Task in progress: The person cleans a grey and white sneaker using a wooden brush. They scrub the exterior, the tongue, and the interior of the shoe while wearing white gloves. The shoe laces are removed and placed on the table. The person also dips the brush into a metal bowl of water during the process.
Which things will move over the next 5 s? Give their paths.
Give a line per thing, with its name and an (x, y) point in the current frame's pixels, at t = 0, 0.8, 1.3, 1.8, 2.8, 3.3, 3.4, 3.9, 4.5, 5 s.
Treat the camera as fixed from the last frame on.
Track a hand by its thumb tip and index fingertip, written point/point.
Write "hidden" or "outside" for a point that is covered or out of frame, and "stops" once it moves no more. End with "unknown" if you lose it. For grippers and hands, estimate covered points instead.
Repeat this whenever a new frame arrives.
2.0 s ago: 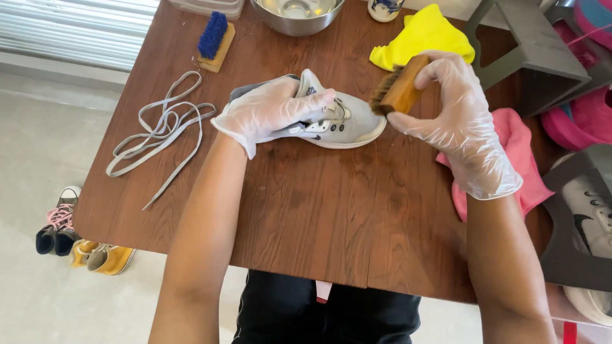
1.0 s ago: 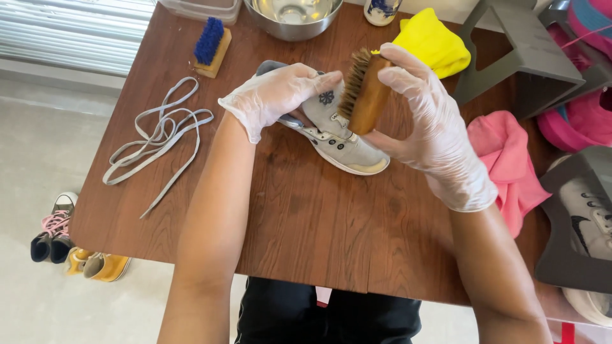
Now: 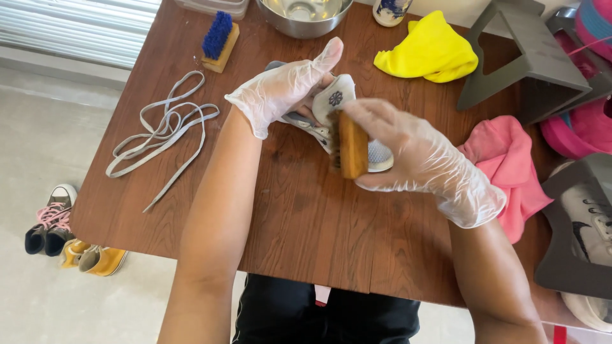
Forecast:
grey and white sneaker: (323, 117) (318, 120) (328, 118) (330, 121) (331, 104) (323, 144) (322, 142) (334, 140) stops
wooden brush with brown bristles: (349, 143) (342, 128) (394, 142) (384, 144) (374, 120) (413, 116) (407, 121) (411, 109) (388, 130) (378, 137)
left hand: (341, 37)/(338, 107) (358, 68)/(347, 104) (336, 85)/(320, 113) (328, 138)/(321, 130) (340, 102)/(326, 107) (339, 68)/(314, 115) (349, 88)/(318, 118) (334, 116)/(358, 128) (364, 106)/(337, 117) (347, 116)/(338, 122)
right hand: (362, 175)/(348, 102) (341, 160)/(361, 76) (392, 165)/(390, 108) (375, 165)/(376, 118) (365, 138)/(387, 109) (414, 148)/(420, 101) (408, 149)/(412, 106) (411, 144)/(421, 98) (390, 161)/(395, 111) (379, 177)/(385, 136)

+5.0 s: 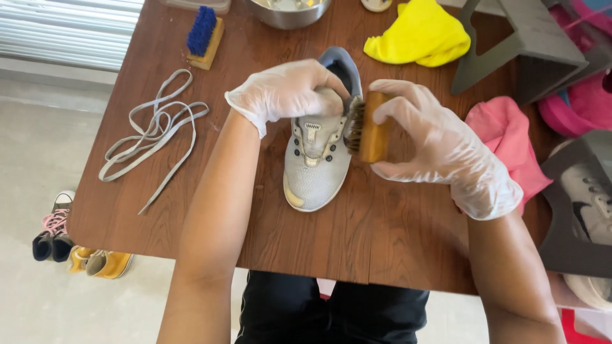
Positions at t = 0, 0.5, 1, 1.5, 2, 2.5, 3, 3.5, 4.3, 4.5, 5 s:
wooden brush with brown bristles: (369, 127) (380, 129) (384, 131) (359, 134) (341, 160) (327, 189) (333, 186) (331, 203) (353, 150) (339, 171) (313, 212)
left hand: (337, 107)/(328, 114) (327, 98)/(346, 117) (327, 106)/(343, 112) (363, 97)/(327, 106) (357, 97)/(330, 111) (347, 96)/(317, 100) (345, 97)/(315, 101) (344, 97)/(322, 108) (353, 99)/(320, 107) stops
right hand: (373, 168)/(376, 125) (386, 168)/(389, 128) (394, 173)/(397, 130) (362, 175)/(369, 135) (349, 189)/(360, 158) (336, 220)/(350, 190) (345, 216)/(360, 189) (348, 232)/(358, 208) (348, 186)/(377, 170) (334, 201)/(362, 179) (326, 244)/(331, 214)

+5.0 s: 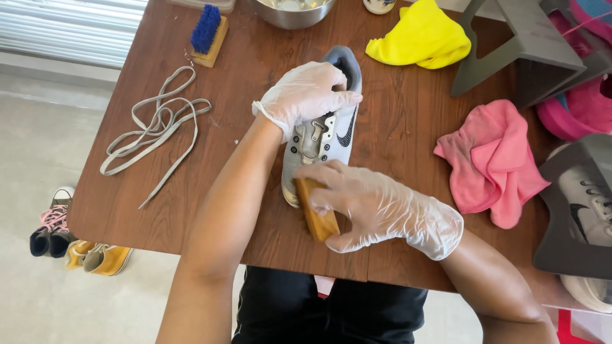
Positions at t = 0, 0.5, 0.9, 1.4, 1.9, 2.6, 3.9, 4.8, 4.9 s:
wooden brush with brown bristles: (316, 206) (329, 161) (330, 156) (312, 187) (331, 188) (341, 143) (391, 88) (324, 170) (349, 126)
left hand: (359, 97)/(327, 105) (358, 96)/(325, 105) (356, 74)/(325, 97) (335, 93)/(340, 95) (357, 77)/(331, 95) (361, 57)/(343, 102) (356, 94)/(329, 105) (358, 95)/(334, 106) (359, 95)/(336, 106)
right hand: (328, 239)/(333, 209) (331, 198)/(346, 172) (331, 190)/(348, 168) (320, 216)/(338, 190) (349, 224)/(359, 198) (345, 175)/(370, 157) (386, 118)/(414, 101) (318, 201)/(338, 168) (336, 160)/(361, 138)

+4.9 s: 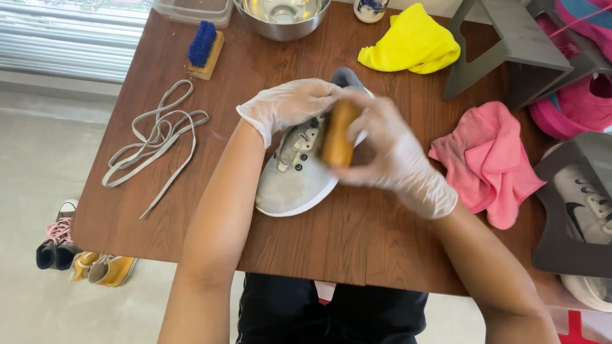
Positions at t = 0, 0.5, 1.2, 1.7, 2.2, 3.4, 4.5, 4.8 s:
grey and white sneaker: (306, 143) (317, 153) (305, 107) (297, 105) (295, 106) (292, 111) (289, 108) (286, 109)
wooden brush with brown bristles: (338, 133) (398, 82) (414, 71) (352, 120) (364, 96) (332, 123) (336, 131) (352, 114)
left hand: (347, 102)/(326, 114) (341, 135)/(331, 127) (307, 128)/(310, 106) (322, 130)/(330, 116) (332, 135)/(328, 132) (313, 127)/(302, 130) (313, 129)/(320, 114) (314, 130)/(319, 116)
right hand: (327, 166)/(349, 144) (386, 99)/(413, 96) (394, 95)/(430, 91) (336, 145)/(366, 129) (344, 125)/(374, 111) (315, 151)/(342, 133) (317, 161)/(346, 143) (330, 144)/(363, 128)

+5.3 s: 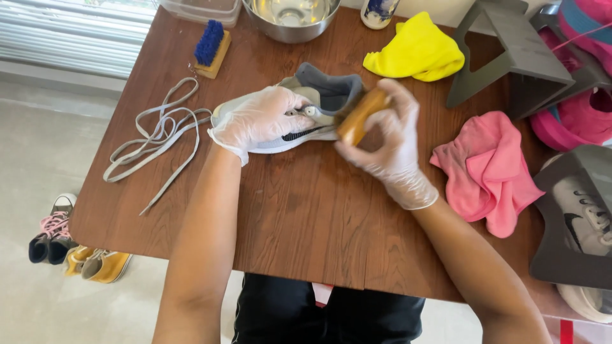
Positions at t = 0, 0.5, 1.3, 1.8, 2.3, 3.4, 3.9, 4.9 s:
grey and white sneaker: (292, 111) (291, 110) (295, 111) (298, 110) (298, 106) (293, 101) (292, 139) (299, 132)
wooden brush with brown bristles: (361, 116) (356, 123) (388, 90) (384, 110) (394, 94) (368, 114) (389, 103) (330, 148)
left hand: (313, 124)/(313, 117) (317, 133)/(318, 122) (304, 132)/(326, 129) (298, 123)/(325, 121) (337, 106)/(351, 97) (349, 102)/(331, 119) (341, 118)/(294, 143) (330, 119)/(335, 123)
right hand: (335, 143)/(371, 129) (331, 148)/(365, 136) (357, 118)/(386, 113) (372, 155)/(401, 126) (386, 121)/(408, 98) (345, 140)/(375, 120) (380, 137)/(406, 109) (322, 185)/(346, 157)

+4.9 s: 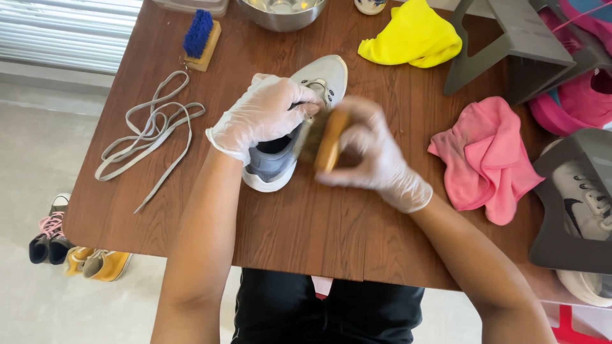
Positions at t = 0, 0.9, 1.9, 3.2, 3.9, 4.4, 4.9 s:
grey and white sneaker: (294, 124) (296, 130) (296, 116) (304, 107) (293, 101) (295, 99) (281, 101)
wooden brush with brown bristles: (325, 140) (328, 143) (377, 91) (364, 104) hidden hidden outside
left hand: (325, 110)/(330, 114) (318, 119)/(324, 125) (285, 119)/(283, 118) (309, 127)/(312, 103) (305, 143)/(315, 106) (309, 150)/(318, 117) (312, 145)/(304, 137)
right hand: (318, 178)/(342, 149) (315, 174)/(340, 144) (359, 111)/(388, 103) (351, 122)/(376, 111) unknown

